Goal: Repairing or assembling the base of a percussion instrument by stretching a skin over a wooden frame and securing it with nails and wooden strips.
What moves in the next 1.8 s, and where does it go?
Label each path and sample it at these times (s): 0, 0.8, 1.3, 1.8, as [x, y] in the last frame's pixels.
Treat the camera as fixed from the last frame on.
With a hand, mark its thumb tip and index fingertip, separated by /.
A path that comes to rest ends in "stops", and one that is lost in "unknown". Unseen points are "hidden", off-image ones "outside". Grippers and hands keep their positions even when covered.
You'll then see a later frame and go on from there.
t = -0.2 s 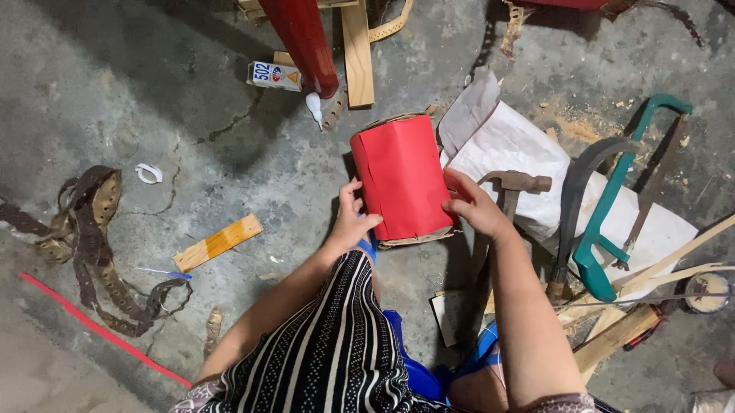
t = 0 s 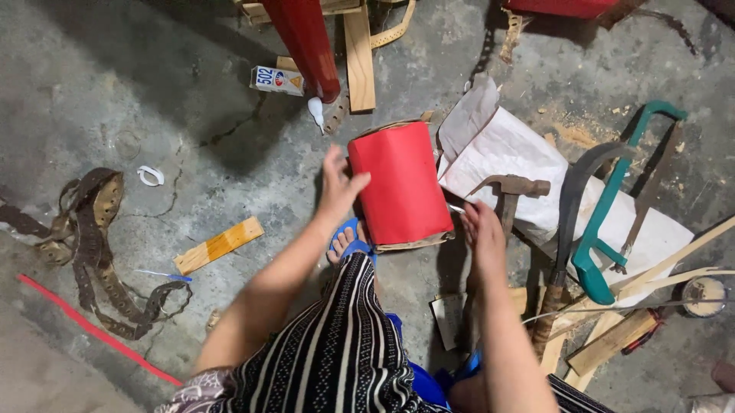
small red cylindrical drum: [400, 185] [391, 205] [380, 216] [380, 216]
left hand: [369, 175]/[336, 147] [350, 183]/[341, 179] [335, 137]/[323, 133] [390, 70]/[399, 51]
right hand: [486, 211]/[479, 201] [470, 198]/[454, 193] [480, 227]/[473, 227] [491, 214]/[487, 203]

